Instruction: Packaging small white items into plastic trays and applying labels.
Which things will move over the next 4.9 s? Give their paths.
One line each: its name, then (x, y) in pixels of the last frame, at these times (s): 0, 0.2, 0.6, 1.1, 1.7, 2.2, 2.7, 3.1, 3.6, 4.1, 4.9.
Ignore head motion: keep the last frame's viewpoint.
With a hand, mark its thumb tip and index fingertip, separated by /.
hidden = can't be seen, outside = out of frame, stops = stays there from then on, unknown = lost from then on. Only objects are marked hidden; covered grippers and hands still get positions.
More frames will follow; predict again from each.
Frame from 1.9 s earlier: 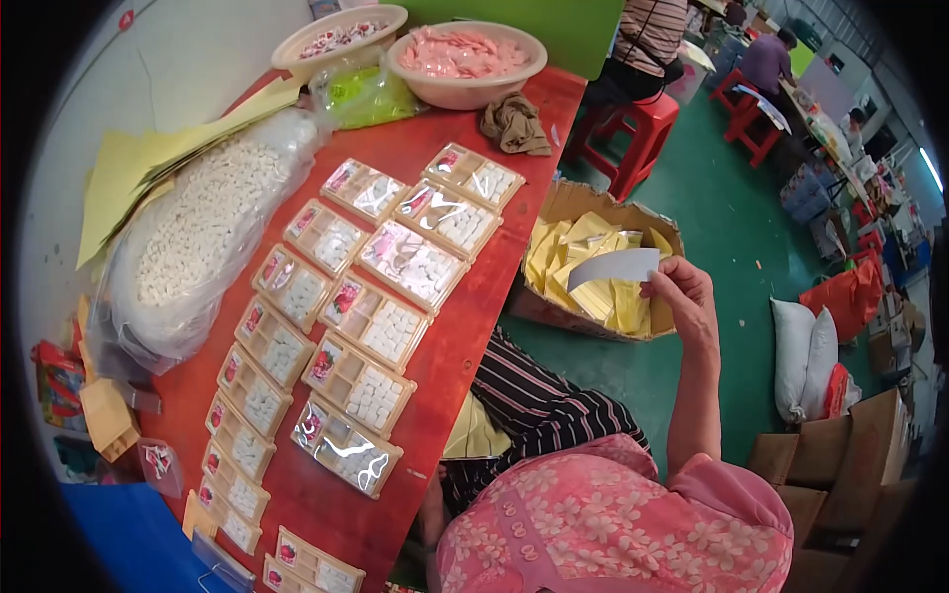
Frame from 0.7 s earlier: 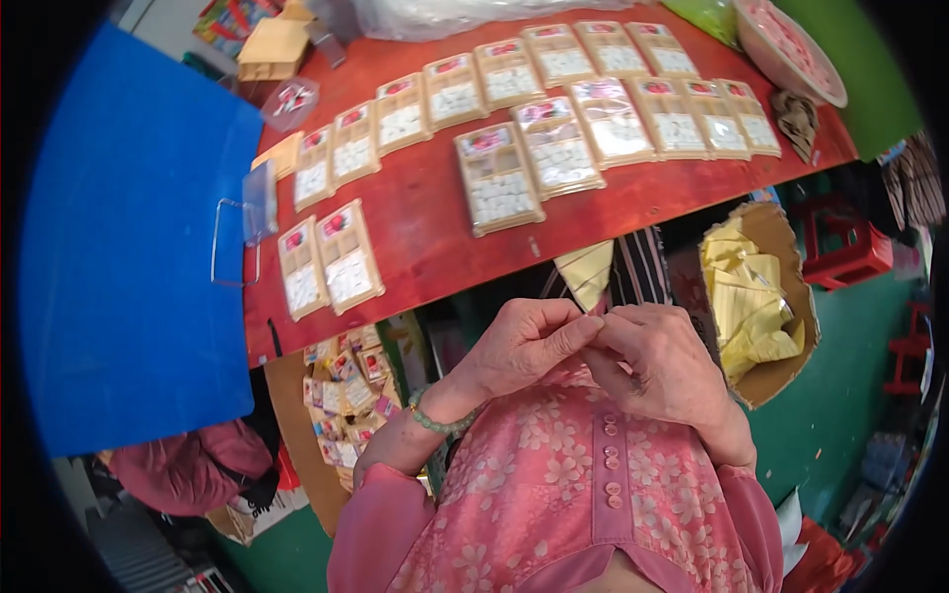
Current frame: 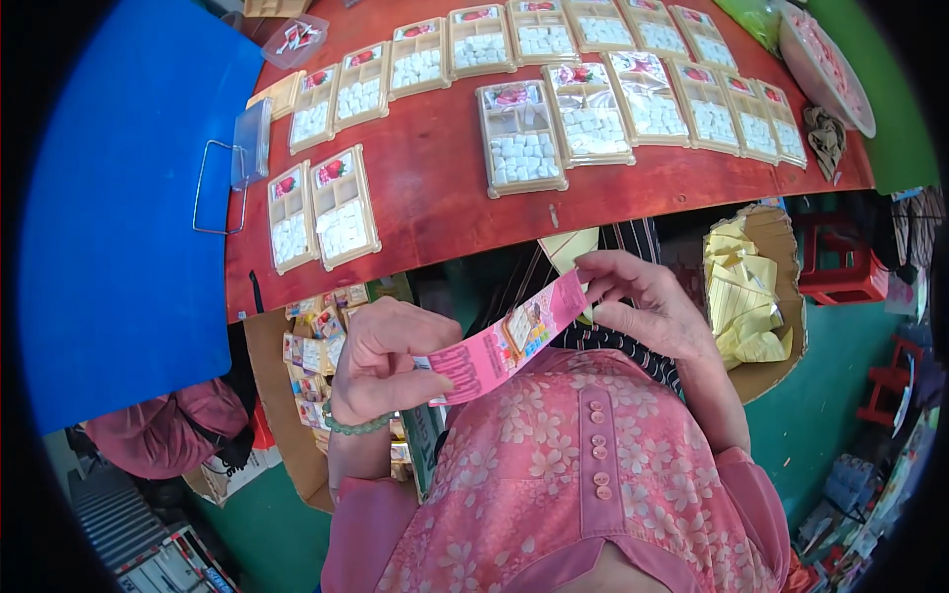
pink printed label strip: (507, 339) (501, 343) (439, 316) (283, 288) (283, 272) (273, 259) (272, 280) (280, 268) (295, 235) (287, 207) (295, 208)
beige plastic tray of white pieces: (342, 208) (342, 208) (342, 208) (342, 208) (339, 206) (326, 210) (337, 207) (354, 195) (380, 177) (391, 167) (391, 167)
left hand: (448, 389)/(447, 376) (426, 401)/(435, 383) (371, 361)/(376, 351) (248, 337)/(257, 326) (250, 309)/(256, 316) (241, 292)/(249, 291) (236, 316)/(247, 317) (243, 302)/(255, 300) (257, 252)/(266, 242) (256, 226)/(258, 224) (273, 215)/(274, 215)
right hand: (593, 314)/(582, 269) (569, 300)/(549, 284) (524, 279)/(527, 279) (328, 243)/(333, 233) (324, 225)/(327, 218) (321, 216)/(319, 209) (318, 234)/(317, 226) (335, 223)/(329, 215) (359, 198)/(349, 189) (319, 184)/(338, 177) (323, 186)/(336, 180)

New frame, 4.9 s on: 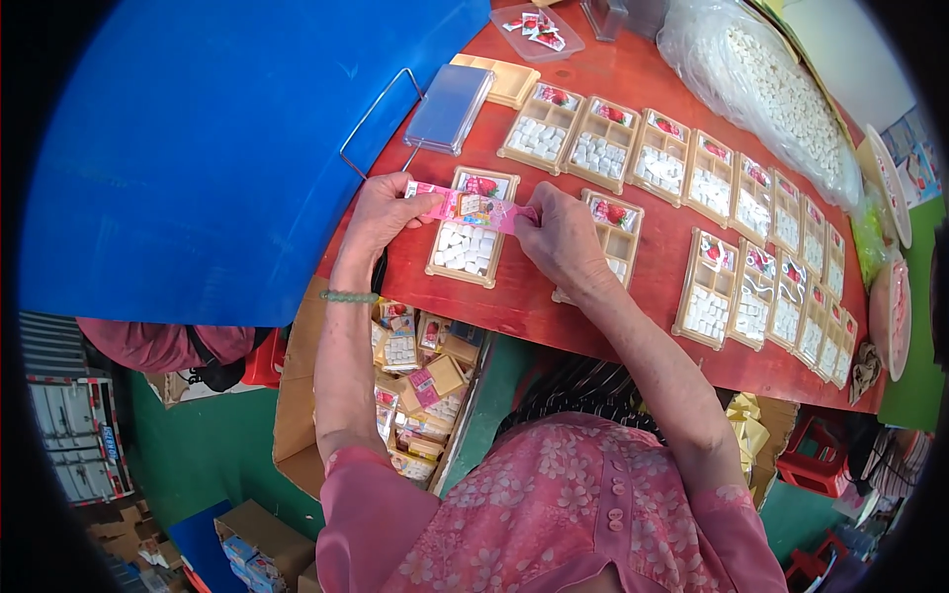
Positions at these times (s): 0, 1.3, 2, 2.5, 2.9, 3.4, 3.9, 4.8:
pink printed label strip: (473, 209) (481, 210) (441, 268) (450, 277) (454, 278) (461, 288) (462, 308) (523, 363)
beige plastic tray of white pieces: (473, 227) (484, 224) (452, 281) (463, 289) (467, 290) (472, 300) (473, 317) (532, 360)
left hand: (439, 196)/(436, 196) (459, 207)/(431, 207) (419, 281)/(398, 290) (429, 290)/(421, 298) (431, 286)/(424, 293) (440, 301)/(433, 302) (435, 324)/(421, 311) (493, 364)/(490, 334)
right hand: (523, 213)/(537, 215) (532, 213)/(542, 212) (490, 253)/(501, 245) (500, 267)/(506, 249) (504, 267)/(510, 250) (511, 272)/(520, 260) (512, 289)/(522, 276) (560, 349)/(531, 334)

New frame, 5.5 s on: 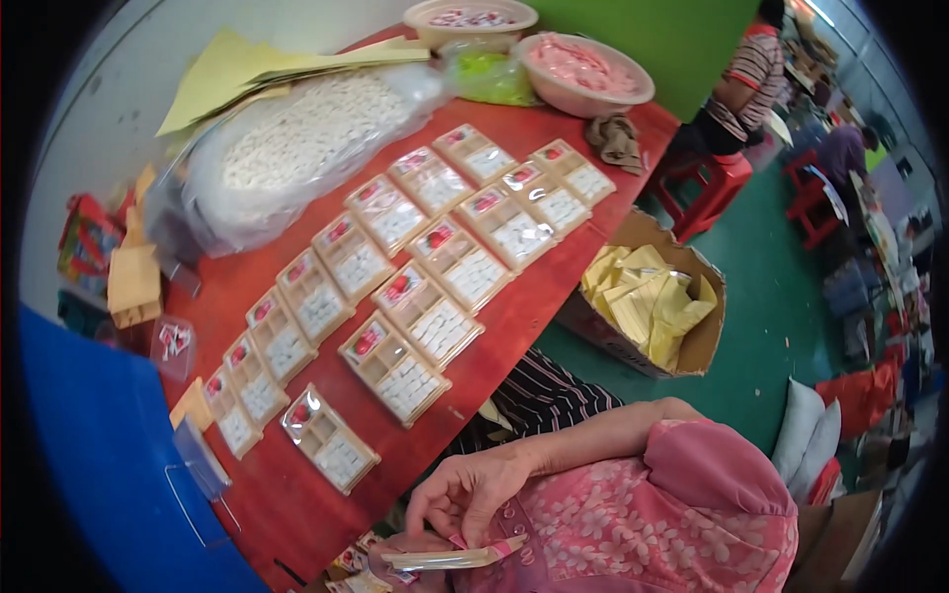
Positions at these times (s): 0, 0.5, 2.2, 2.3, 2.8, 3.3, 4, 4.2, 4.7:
pink printed label strip: (504, 549) (421, 487) (502, 483) (503, 483) (509, 490) (497, 470) (378, 583) (370, 576) hidden
beige plastic tray of white pieces: (452, 556) (473, 465) (521, 481) (522, 481) (519, 485) (515, 453) (375, 585) (371, 579) hidden
left hand: (392, 559)/(401, 547) (460, 472)/(427, 481) (507, 476)/(491, 468) (509, 474)/(495, 467) (514, 466)/(508, 428) (482, 448)/(482, 412) outside/(373, 588) outside (470, 446)/(464, 437)
right hand: (465, 545)/(421, 539) (506, 459)/(498, 463) (534, 483)/(522, 474) (533, 481)/(524, 472) (540, 484)/(536, 482) (529, 466)/(519, 443) (474, 535)/(423, 504) (490, 498)/(465, 478) (520, 416)/(526, 399)

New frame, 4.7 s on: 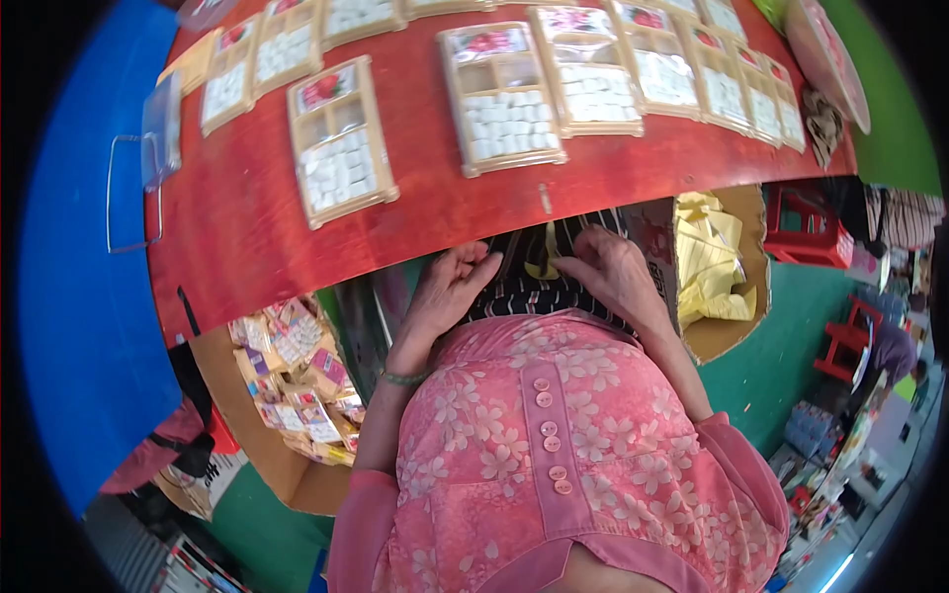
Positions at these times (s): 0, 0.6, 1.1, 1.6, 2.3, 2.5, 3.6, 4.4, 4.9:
yellow label backing sheet: (546, 258) (520, 246) (485, 264) (481, 258) (496, 263) stops
left hand: (489, 261)/(485, 247) (496, 249)/(491, 253) (446, 266)/(447, 259) (322, 198)/(346, 177) (429, 265)/(435, 249) (433, 261)/(438, 247) (478, 267)/(480, 253) (481, 267)/(484, 251) (487, 269)/(488, 248)
right hand: (567, 267)/(583, 253) (541, 293)/(542, 267) (509, 301)/(510, 239) (516, 315)/(510, 279) (528, 309)/(522, 277) (530, 305)/(526, 277) (508, 273)/(499, 251) (510, 266)/(499, 248) (516, 273)/(504, 255)

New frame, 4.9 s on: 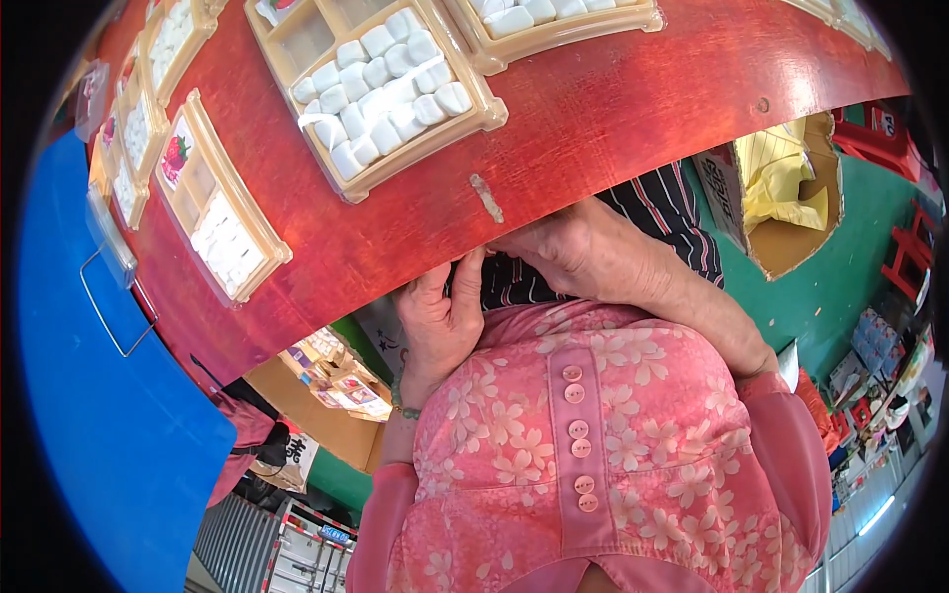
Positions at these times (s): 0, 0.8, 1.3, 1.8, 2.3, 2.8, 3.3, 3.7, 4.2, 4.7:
right hand: (510, 254)/(487, 236) (512, 253)/(486, 229) (507, 250)/(487, 229) (515, 257)/(487, 234) (501, 251)/(473, 218) (500, 248)/(468, 218) (517, 261)/(494, 239) (507, 246)/(480, 219) (502, 241)/(479, 221) (514, 236)/(486, 214)

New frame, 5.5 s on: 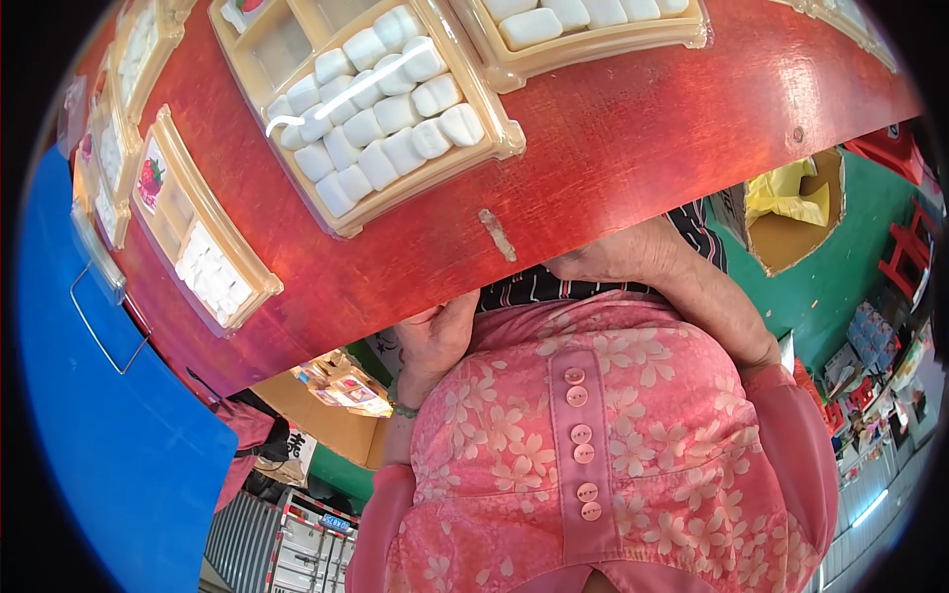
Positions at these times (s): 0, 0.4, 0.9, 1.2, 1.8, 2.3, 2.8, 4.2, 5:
left hand: (479, 268)/(467, 241) (478, 267)/(471, 244) (477, 270)/(476, 247) (478, 266)/(475, 242) (475, 276)/(476, 256) (460, 290)/(457, 269) (459, 294)/(458, 275) (445, 306)/(442, 295) (467, 311)/(456, 299)
right hand: (518, 246)/(500, 227) (524, 243)/(499, 221) (525, 254)/(500, 230) (514, 259)/(496, 236) (504, 258)/(498, 241) (520, 242)/(500, 209) (509, 249)/(498, 221) (491, 293)/(445, 287) (489, 301)/(468, 302)

